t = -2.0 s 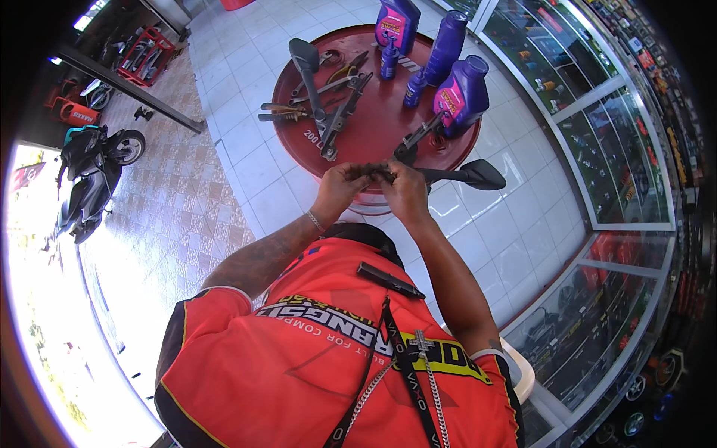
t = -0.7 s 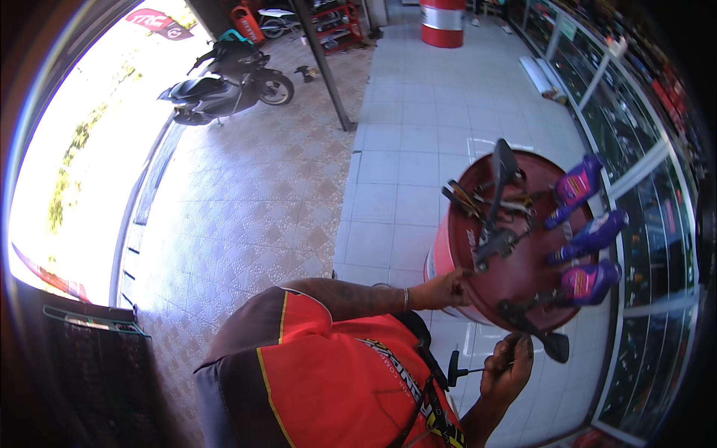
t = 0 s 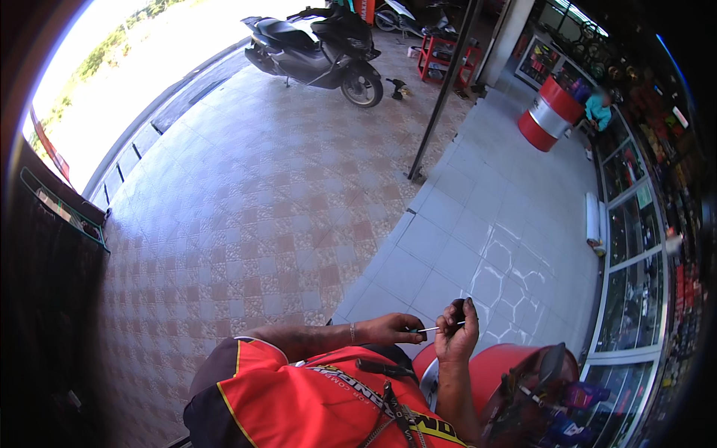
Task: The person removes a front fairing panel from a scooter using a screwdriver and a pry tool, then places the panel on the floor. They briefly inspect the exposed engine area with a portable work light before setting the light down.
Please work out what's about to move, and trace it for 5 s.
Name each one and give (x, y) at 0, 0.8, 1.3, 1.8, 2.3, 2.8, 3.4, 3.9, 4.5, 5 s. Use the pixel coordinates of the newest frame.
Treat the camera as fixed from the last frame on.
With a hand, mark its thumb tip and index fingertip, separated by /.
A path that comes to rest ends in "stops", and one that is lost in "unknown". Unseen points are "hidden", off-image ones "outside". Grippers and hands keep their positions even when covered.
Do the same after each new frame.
green T-handle screwdriver: (427, 329) (398, 117) (384, 86) (377, 70) (356, 10) (331, 6) (331, 7) (329, 8) stops
left hand: (420, 339)/(422, 339) (369, 133)/(363, 132) (334, 126)/(326, 132) (327, 91)/(316, 97) (329, 67)/(321, 72) (323, 40)/(312, 44) stops
right hand: (470, 302)/(459, 304) (400, 112)/(396, 117) (413, 176)/(417, 183) (373, 69)/(377, 72) (358, 6)/(359, 5) (330, 1)/(330, 0) (330, 3)/(329, 3) (327, 3)/(328, 3) (328, 4)/(328, 3) (321, 8)/(323, 6)

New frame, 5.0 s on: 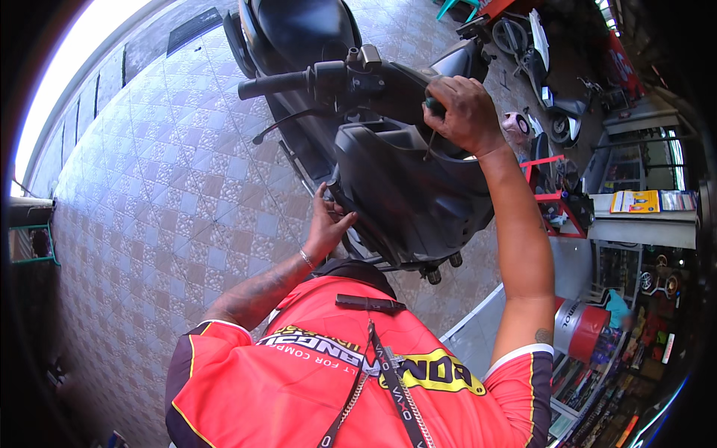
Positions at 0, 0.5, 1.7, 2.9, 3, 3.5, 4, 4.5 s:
green T-handle screwdriver: (432, 119) (434, 111) (445, 113) (435, 106) (460, 91) (508, 97) (504, 91) (502, 93)
left hand: (354, 215)/(325, 185) (355, 215)/(323, 184) (354, 216)/(323, 187) (423, 161)/(419, 153) stops
right hand: (422, 107)/(436, 96) (448, 84)/(424, 87) (430, 127)/(431, 121) (431, 121)/(437, 113) (452, 102)/(458, 98) (498, 103)/(501, 102) (494, 104)/(506, 83) (507, 83)/(504, 68)

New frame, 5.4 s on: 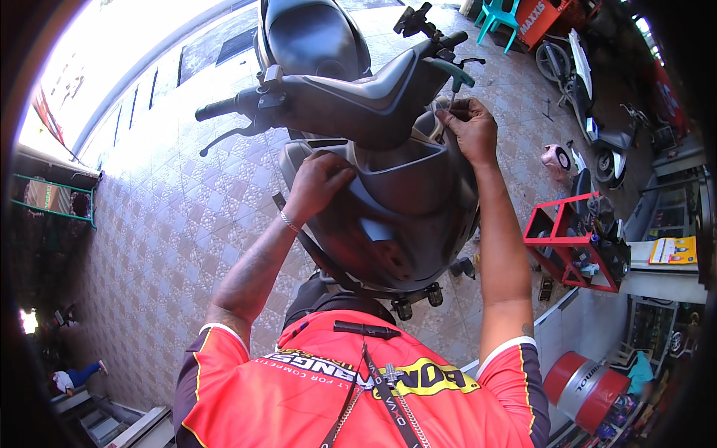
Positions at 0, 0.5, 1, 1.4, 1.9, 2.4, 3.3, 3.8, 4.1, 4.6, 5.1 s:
green T-handle screwdriver: (454, 92) (448, 95) (456, 99) (447, 95) (448, 89) (463, 93) (439, 109) (513, 127) (416, 272) (348, 294) (339, 438)
left hand: (348, 172)/(345, 168) (348, 173)/(346, 169) (350, 174)/(346, 169) (350, 174)/(347, 170) (350, 174)/(346, 170) (351, 172)/(346, 166) (353, 173)/(350, 164) (352, 167)/(351, 162) (347, 176)/(346, 171) (331, 287)/(334, 291) (319, 416)/(319, 416)
right hand: (444, 113)/(446, 108) (439, 117)/(441, 112) (436, 118)/(438, 106) (441, 115)/(434, 101) (440, 136)/(440, 111) (439, 134)/(438, 110) (452, 140)/(451, 126) (479, 157)/(483, 161) (374, 280)/(388, 290) (320, 314)/(334, 317) (304, 428)/(316, 429)

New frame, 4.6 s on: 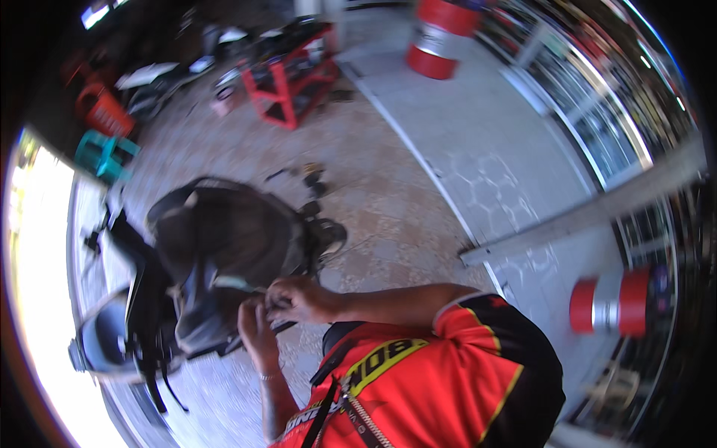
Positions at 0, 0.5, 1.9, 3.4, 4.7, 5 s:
green T-handle screwdriver: (249, 291) (443, 282) (609, 318) (642, 322) hidden hidden
left hand: (261, 307)/(265, 304) (421, 307)/(423, 307) (601, 321)/(597, 318) (597, 321)/(588, 308) (508, 351)/(488, 357) (479, 343)/(458, 356)
right hand: (273, 316)/(274, 303) (439, 321)/(443, 308) (606, 324)/(606, 323) (640, 325)/(636, 328) (532, 272)/(531, 269) (477, 288)/(468, 280)

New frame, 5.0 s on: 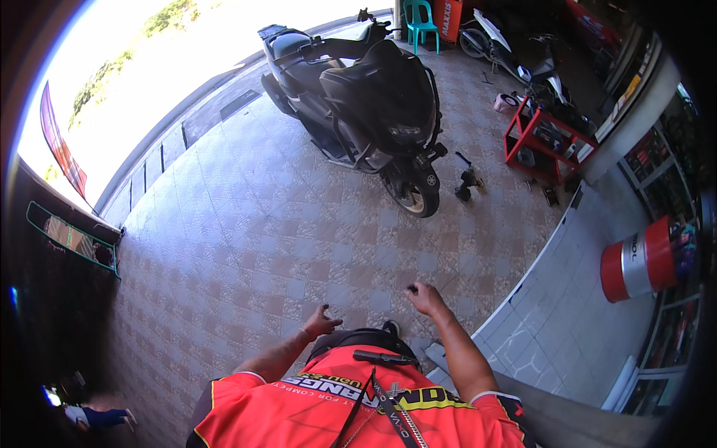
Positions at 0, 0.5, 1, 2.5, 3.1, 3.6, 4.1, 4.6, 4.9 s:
left hand: (342, 322)/(327, 308) (363, 250)/(348, 242) (367, 197)/(347, 200) (365, 118)/(344, 123) (365, 113)/(348, 118) stops
right hand: (406, 293)/(412, 289) (418, 222)/(423, 222) (399, 91)/(399, 89) (332, 79)/(344, 72) (334, 68)/(348, 73) (337, 69)/(346, 73) (322, 82)/(331, 74) (322, 78)/(334, 73) (317, 80)/(327, 78)

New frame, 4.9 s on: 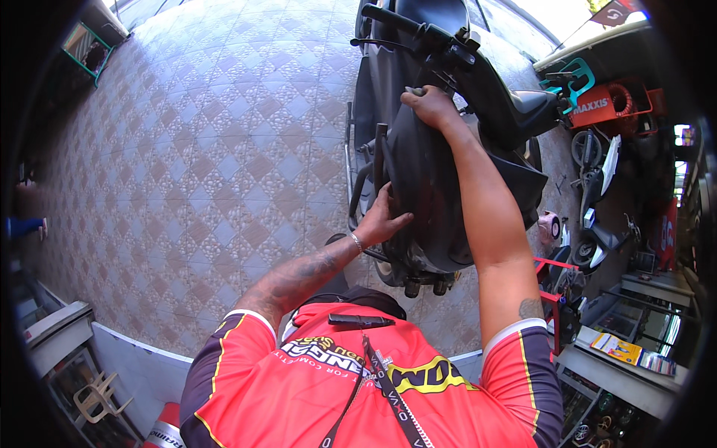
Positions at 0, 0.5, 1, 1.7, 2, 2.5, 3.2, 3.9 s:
black scooter front fairing panel: (445, 185) (445, 192) (458, 187) (455, 197) (452, 192) (449, 194) (431, 201) (434, 205)
right hand: (404, 97)/(423, 96) (407, 119)/(431, 100) (489, 134)/(501, 136) (520, 154)/(519, 153) (516, 145)/(515, 145) (530, 153)/(529, 150) (439, 136)/(465, 137) (454, 150)/(471, 152)

